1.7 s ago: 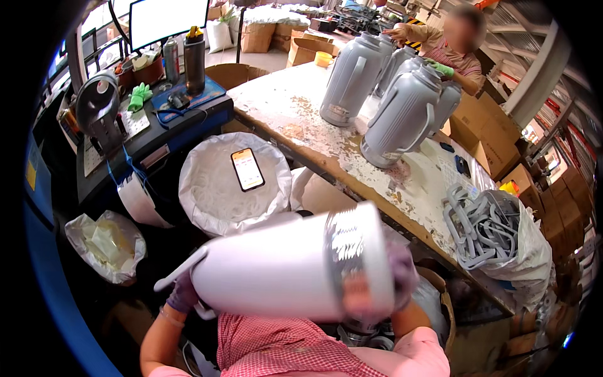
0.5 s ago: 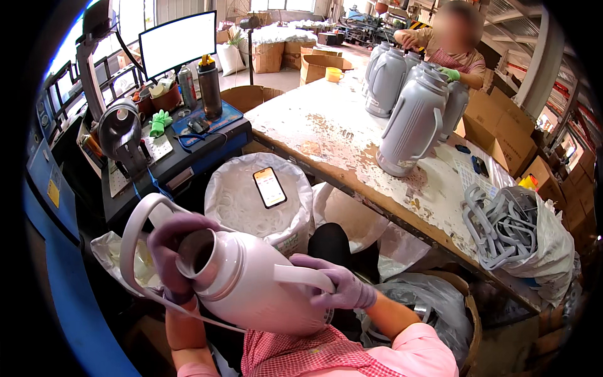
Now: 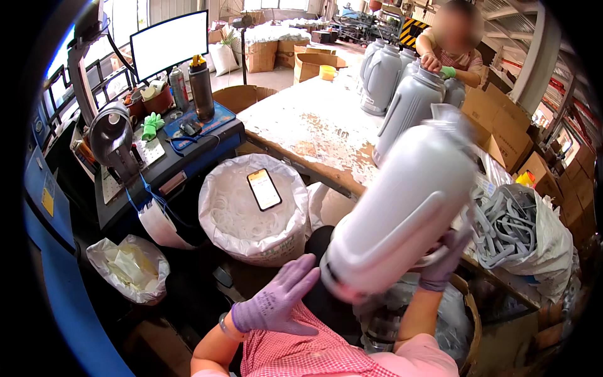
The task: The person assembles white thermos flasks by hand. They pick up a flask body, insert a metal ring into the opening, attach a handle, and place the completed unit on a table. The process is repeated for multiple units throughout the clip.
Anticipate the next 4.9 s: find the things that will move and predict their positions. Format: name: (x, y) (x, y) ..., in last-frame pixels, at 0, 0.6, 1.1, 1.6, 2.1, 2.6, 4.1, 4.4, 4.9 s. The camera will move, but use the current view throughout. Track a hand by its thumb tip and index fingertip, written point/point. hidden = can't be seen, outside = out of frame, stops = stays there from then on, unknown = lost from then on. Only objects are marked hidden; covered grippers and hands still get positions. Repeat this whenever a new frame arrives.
white thermos flask: (400, 207) (408, 119) (443, 116) stops
white thermos flask: hidden hidden (241, 370) (237, 358) (172, 315) (251, 291) (271, 299) (218, 297) (211, 294)
thin grey plastic strip: hidden hidden hidden hidden hidden hidden (267, 234) (308, 25) hidden
left hand: (315, 328)/(319, 268) (139, 303)/(133, 288) outside outside outside/(149, 350) (130, 308)/(152, 268) (269, 288)/(264, 243) (189, 303)/(180, 258) (210, 303)/(181, 273)
right hand: (472, 231)/(452, 222) (423, 129)/(421, 130) (328, 173)/(329, 153) (291, 256)/(284, 246) (275, 247)/(261, 244) (306, 277)/(293, 264) (289, 197)/(282, 194) (318, 45)/(328, 35) (261, 230)/(260, 222)

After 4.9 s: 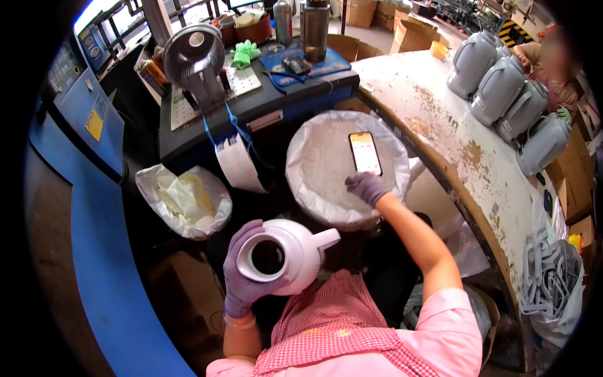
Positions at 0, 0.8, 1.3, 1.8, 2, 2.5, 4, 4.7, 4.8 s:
white thermos flask: (285, 256) (289, 248) (297, 246) (297, 224) (304, 225) (309, 223) (305, 228) (292, 217) (290, 216)
white sealing ring: hidden (321, 253) (303, 259) hidden hidden hidden hidden hidden hidden
printed label sticker: hidden hidden hidden hidden hidden (231, 151) (318, 177) (324, 162) (327, 160)
left hand: (292, 273)/(265, 233) (343, 264)/(322, 232) (325, 268)/(286, 235) (303, 286)/(267, 262) (306, 287)/(271, 264) (310, 287)/(271, 261) (306, 290)/(265, 265) (261, 287)/(229, 259) (251, 285)/(220, 257)
right hand: (346, 194)/(346, 184) (333, 265)/(325, 257) (348, 283)/(319, 269) (295, 171)/(287, 143) (243, 154)/(230, 142) (230, 156)/(226, 147) (342, 177)/(351, 179) (355, 155)/(346, 126) (358, 167)/(344, 142)

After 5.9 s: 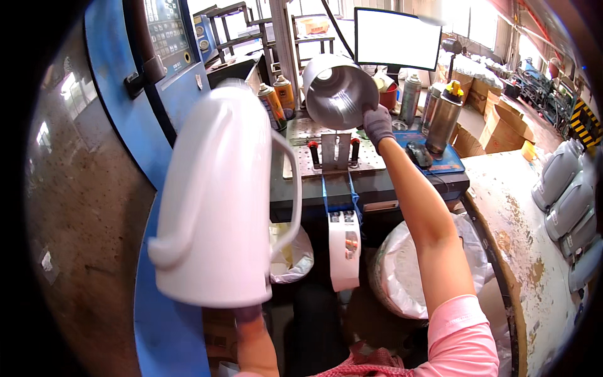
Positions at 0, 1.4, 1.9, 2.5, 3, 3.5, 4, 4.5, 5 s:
white thermos flask: (339, 91) (329, 115) stops
white thermos flask: (219, 198) outside (483, 376) (428, 300) (415, 316) (400, 347) outside outside outside
left hand: (251, 263)/(238, 248) (341, 339)/(343, 308) (396, 351)/(395, 325) (340, 313)/(335, 285) (327, 310)/(322, 290) (301, 311)/(313, 299) (343, 329)/(352, 323) (356, 327)/(371, 319) (352, 329)/(355, 314)
right hand: (367, 105)/(365, 107) outside/(487, 359) outside outside outside outside outside outside/(493, 372) outside

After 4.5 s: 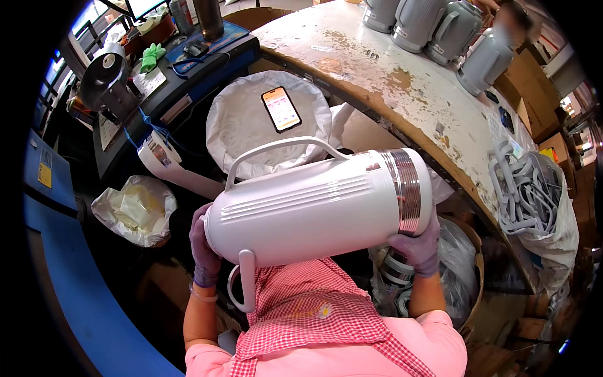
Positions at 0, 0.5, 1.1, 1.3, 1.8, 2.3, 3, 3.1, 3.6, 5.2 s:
white thermos flask: (311, 207) (310, 218) (299, 210) (311, 220) (270, 280) (437, 98) (446, 45) (440, 46) stops
white thermos flask: hidden hidden hidden hidden hidden hidden (241, 348) (240, 346) (186, 257) (200, 209)
shiny metal base ring: (407, 190) (399, 205) (409, 201) (393, 217) (353, 295) (376, 149) (402, 104) (407, 96) (420, 71) (420, 71)
left hand: (201, 220)/(219, 206) (222, 228)/(218, 213) (172, 216)/(178, 180) (175, 204)/(185, 185) (181, 251)/(165, 159) (276, 237)/(255, 185) (248, 363)/(254, 373) (243, 354)/(253, 361) (175, 301)/(172, 268) (175, 209)/(182, 164)
right hand: (389, 245)/(408, 194) (379, 259)/(405, 207) (422, 211)/(396, 195) (389, 247)/(400, 200) (342, 235)/(325, 211) (493, 143)/(476, 124) (444, 60)/(444, 56) (420, 73)/(419, 60) (262, 241)/(252, 239) outside

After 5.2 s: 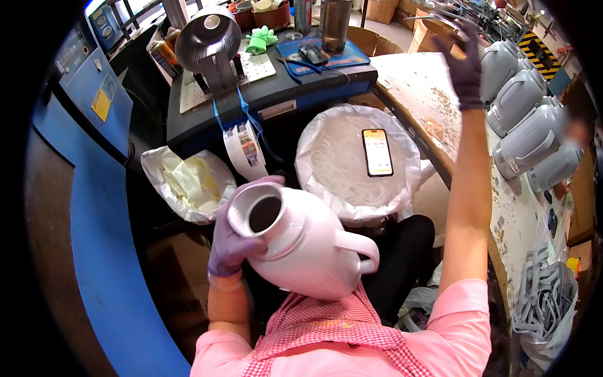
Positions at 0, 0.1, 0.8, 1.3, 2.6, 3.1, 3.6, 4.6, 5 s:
white thermos flask: (297, 240) (286, 236) (292, 233) (313, 246) (306, 223) (309, 227) (308, 219) (312, 220) (300, 212)
white sealing ring: hidden hidden (331, 174) (322, 240) hidden hidden hidden hidden hidden
printed label sticker: hidden hidden hidden hidden (241, 150) (261, 161) (328, 169) (335, 172) (329, 158)
left hand: (276, 236)/(285, 183) (260, 245)/(259, 185) (310, 246)/(282, 205) (344, 258)/(321, 222) (304, 285)/(270, 259) (305, 286)/(275, 262) (302, 285)/(274, 261) (301, 283)/(275, 261) (273, 280)/(241, 253)
right hand: (484, 63)/(488, 59) (438, 54)/(446, 48) (335, 201)/(328, 181) (332, 255)/(326, 244) (252, 151)/(244, 140) (269, 159)/(271, 152) (348, 170)/(348, 174) (347, 166)/(345, 160) (345, 142)/(343, 122)

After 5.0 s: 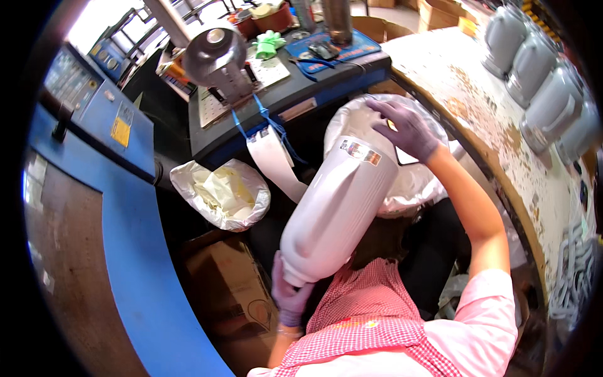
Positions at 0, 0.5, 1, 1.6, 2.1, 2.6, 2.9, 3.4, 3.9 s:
white thermos flask: (215, 55) (215, 55) (138, 98) (223, 205) (366, 279) (378, 265) (399, 276) (388, 303) (382, 314)
white thermos flask: (337, 209) (347, 68) (247, 20) (209, 55) stops
grey U-shaped carry handle: hidden hidden hidden hidden hidden (567, 245) (578, 166) (389, 194) (391, 196)
left hand: (314, 279)/(282, 255) (200, 100)/(189, 98) (188, 132)/(178, 128) (266, 288)/(248, 251) (296, 267)/(308, 202) (308, 275)/(290, 205) (339, 298)/(318, 231) (369, 357)/(348, 331) (372, 356)/(361, 342)
right hand: (374, 134)/(369, 114) (414, 87)/(403, 81) (272, 22)/(274, 26) (281, 147)/(273, 111) (476, 233)/(483, 212) (543, 232)/(552, 233) (562, 182)/(562, 181) (429, 211)/(413, 223) (422, 224)/(407, 235)

